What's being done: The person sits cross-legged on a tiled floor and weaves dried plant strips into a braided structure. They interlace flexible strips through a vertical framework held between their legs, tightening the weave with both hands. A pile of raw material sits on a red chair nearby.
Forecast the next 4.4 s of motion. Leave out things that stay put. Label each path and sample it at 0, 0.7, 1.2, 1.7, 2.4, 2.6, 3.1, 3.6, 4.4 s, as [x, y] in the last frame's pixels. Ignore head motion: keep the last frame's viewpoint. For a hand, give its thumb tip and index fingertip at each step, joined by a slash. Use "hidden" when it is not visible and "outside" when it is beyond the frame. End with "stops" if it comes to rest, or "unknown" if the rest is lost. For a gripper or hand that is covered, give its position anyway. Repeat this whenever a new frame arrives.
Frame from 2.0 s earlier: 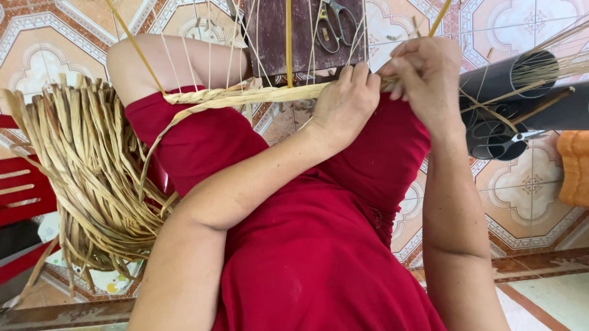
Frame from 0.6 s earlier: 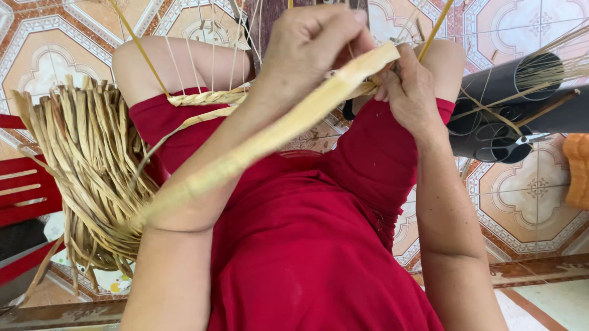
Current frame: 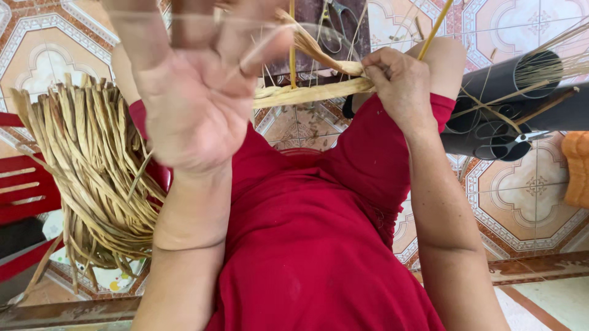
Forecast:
stick weaving frame with braided edge: [293, 74] [289, 66] [292, 75] [236, 77] [284, 61] [310, 90] [300, 52] [297, 76] [297, 68]
wide dried plant strip: [313, 48] [202, 114] [201, 135] [192, 115] [205, 148] [299, 117] [312, 118] [299, 124] [219, 137]
narrow dried plant strip: [285, 96] [200, 156] [215, 139] [204, 80] [283, 75] [228, 51] [189, 69] [295, 100] [210, 134]
left hand: [222, 79]/[216, 8] [303, 90]/[302, 81] [333, 97]/[336, 84] [345, 88]/[334, 76] [361, 42]/[351, 52] [316, 9]/[340, 48] [294, 53]/[269, 16] [282, 71]/[263, 62] [322, 92]/[324, 84]
right hand: [370, 66]/[367, 61] [369, 68]/[373, 64] [390, 63]/[385, 61] [357, 73]/[361, 67] [372, 68]/[369, 61] [365, 66]/[363, 64] [361, 75]/[356, 64] [355, 73]/[362, 67] [479, 9]/[458, 22]

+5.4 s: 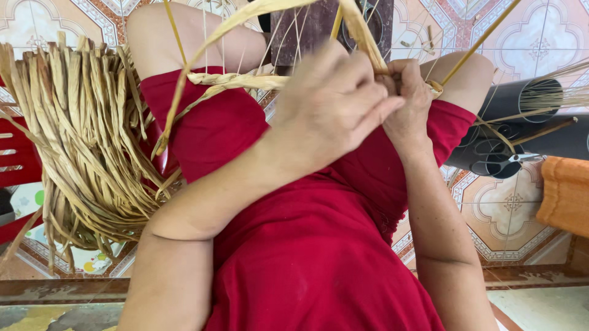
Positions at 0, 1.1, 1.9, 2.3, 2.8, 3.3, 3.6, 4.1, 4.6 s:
stick weaving frame with braided edge: [281, 75] [325, 79] [332, 36] outside outside outside outside [332, 7] [320, 59]
wide dried plant strip: [239, 18] [295, 121] [220, 115] [196, 142] [190, 120] [209, 153] [313, 114] [321, 95] [322, 101]
narrow dried plant strip: [207, 94] [297, 43] [239, 137] [227, 151] [280, 51] [295, 69] [233, 91] [317, 41] [294, 12]
left hand: [384, 98]/[367, 91] [263, 5]/outside [334, 117]/[343, 100] [345, 127]/[340, 119] [340, 109]/[336, 102] [361, 73]/[353, 83] [356, 61]/outside [316, 64]/[318, 30] [295, 89]/[297, 80]
right hand: [384, 74]/[390, 73] [373, 71]/[371, 66] [381, 80]/[384, 80] [352, 125]/[351, 114] [358, 96]/[359, 86] [360, 81]/[354, 75] [348, 87]/[349, 78] [359, 71]/[356, 56] [347, 75]/[356, 68]

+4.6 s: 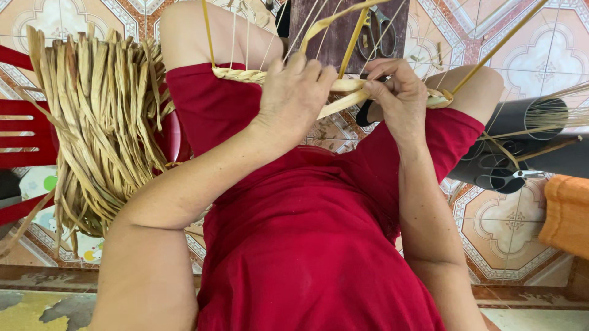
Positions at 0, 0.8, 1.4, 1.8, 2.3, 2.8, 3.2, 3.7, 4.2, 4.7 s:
stick weaving frame with braided edge: [344, 64] [344, 81] [353, 71] [351, 72] [352, 69] [370, 32] [351, 76] [350, 73] [354, 65] [354, 70]
wide dried plant strip: [341, 104] [297, 127] [234, 121] [259, 137] [272, 51] [281, 97] [189, 79] [239, 121] [333, 94] [236, 139]
narrow dried plant strip: [327, 20] [298, 98] [194, 142] [250, 124] [213, 131] [328, 119] [319, 131] [328, 109] [343, 72] [316, 41]
left hand: [319, 89]/[322, 80] [272, 92]/[265, 72] [343, 89]/[337, 89] [347, 97]/[348, 97] [361, 98]/[349, 100] [383, 55]/[385, 68] [328, 94]/[319, 32] [340, 120]/[350, 85] [334, 72]/[325, 62] [350, 64]/[353, 32]
right hand: [366, 83]/[375, 76] [373, 81]/[379, 76] [364, 98]/[366, 85] [368, 90]/[365, 86] [372, 84]/[375, 79] [381, 83]/[376, 74] [366, 91]/[357, 81] [373, 80]/[377, 74] [355, 89]/[357, 82] [358, 76]/[362, 72]

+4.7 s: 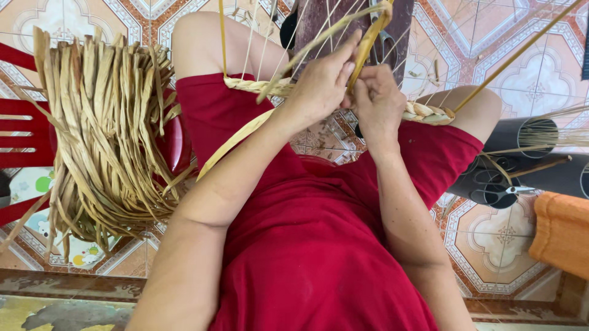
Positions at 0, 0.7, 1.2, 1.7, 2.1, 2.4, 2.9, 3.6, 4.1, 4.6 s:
stick weaving frame with braided edge: [356, 72] [353, 73] [357, 74] [365, 65] [379, 41] [358, 71] [358, 67] [363, 67] [370, 55] [357, 73]
wide dried plant strip: [235, 140] [298, 117] [192, 144] [258, 62] [270, 160] [172, 85] [186, 148] [174, 81] [199, 81] [195, 114]
narrow dried plant strip: [318, 41] [279, 93] [310, 103] [212, 96] [240, 110] [260, 119] [290, 134] [175, 42] [331, 125] [213, 67]
left hand: [351, 66]/[356, 33] [264, 74]/[285, 81] [297, 110]/[290, 107] [331, 96]/[325, 93] [351, 70]/[350, 70] [333, 79]/[332, 37] [283, 101]/[272, 92] [316, 88]/[301, 80] [329, 56]/[324, 65] [292, 88]/[290, 70]
right hand: [360, 79]/[364, 74] [363, 78]/[360, 65] [341, 107]/[345, 85] [353, 85]/[354, 77] [359, 83]/[357, 76] [342, 87]/[341, 79] [349, 80]/[353, 78] [331, 83]/[332, 75] [345, 81]/[343, 73] [330, 86]/[322, 76]

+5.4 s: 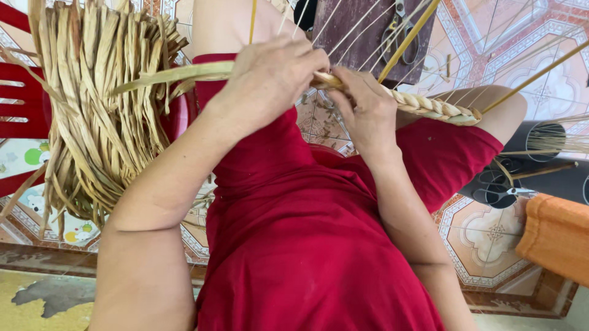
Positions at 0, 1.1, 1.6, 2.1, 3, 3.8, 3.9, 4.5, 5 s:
stick weaving frame with braided edge: [384, 74] [384, 69] [397, 63] [385, 72] [381, 74] [377, 80] stops
wide dried plant strip: [193, 72] [290, 48] [222, 43] [151, 52] [198, 90] [289, 69] [285, 61] [236, 32] [297, 20]
narrow dried plant strip: [327, 80] [307, 89] [326, 84] [309, 54] [301, 59] [165, 74] [158, 73] [184, 59] [182, 121]
left hand: [318, 73]/[317, 62] [308, 68]/[303, 27] [301, 91]/[314, 62] [303, 55]/[291, 47] [299, 67]/[306, 48] [278, 68]/[275, 56] [275, 58]/[269, 47] [314, 42]/[310, 49] [263, 48]/outside
right hand: [333, 87]/[340, 67] [338, 68]/[333, 57] [350, 58]/[355, 51] [323, 62]/[327, 57] [322, 60]/[320, 54] [306, 75]/[311, 59] [299, 68]/[304, 55] [324, 57]/[324, 46] [307, 53]/[304, 48]

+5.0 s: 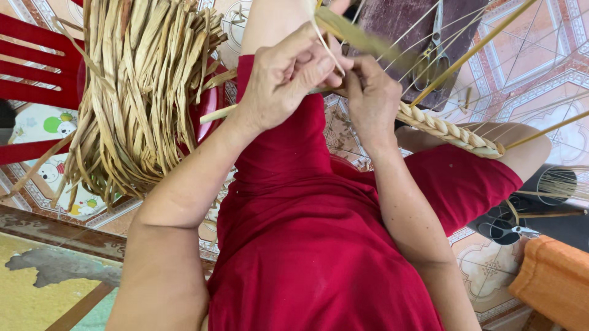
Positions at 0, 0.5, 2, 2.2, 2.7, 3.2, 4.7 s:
wide dried plant strip: [354, 37] [227, 30] [288, 15] [304, 32] [296, 23] [347, 22] [297, 59]
narrow dried plant strip: [221, 113] [311, 90] [339, 28] [365, 28] [268, 159] [274, 136] [224, 84]
left hand: [325, 58]/[334, 8] [298, 72]/[298, 62] [328, 55]/[326, 60] [313, 68]/[319, 71] [308, 71]/[325, 64] [325, 71]/[322, 69] [283, 35]/[294, 50]
right hand: [352, 68]/[350, 63] [349, 67]/[354, 60] [343, 72]/[345, 66] [346, 70]/[346, 61] [335, 67]/[337, 62] [339, 62]/[337, 57] [312, 72]/[317, 62]

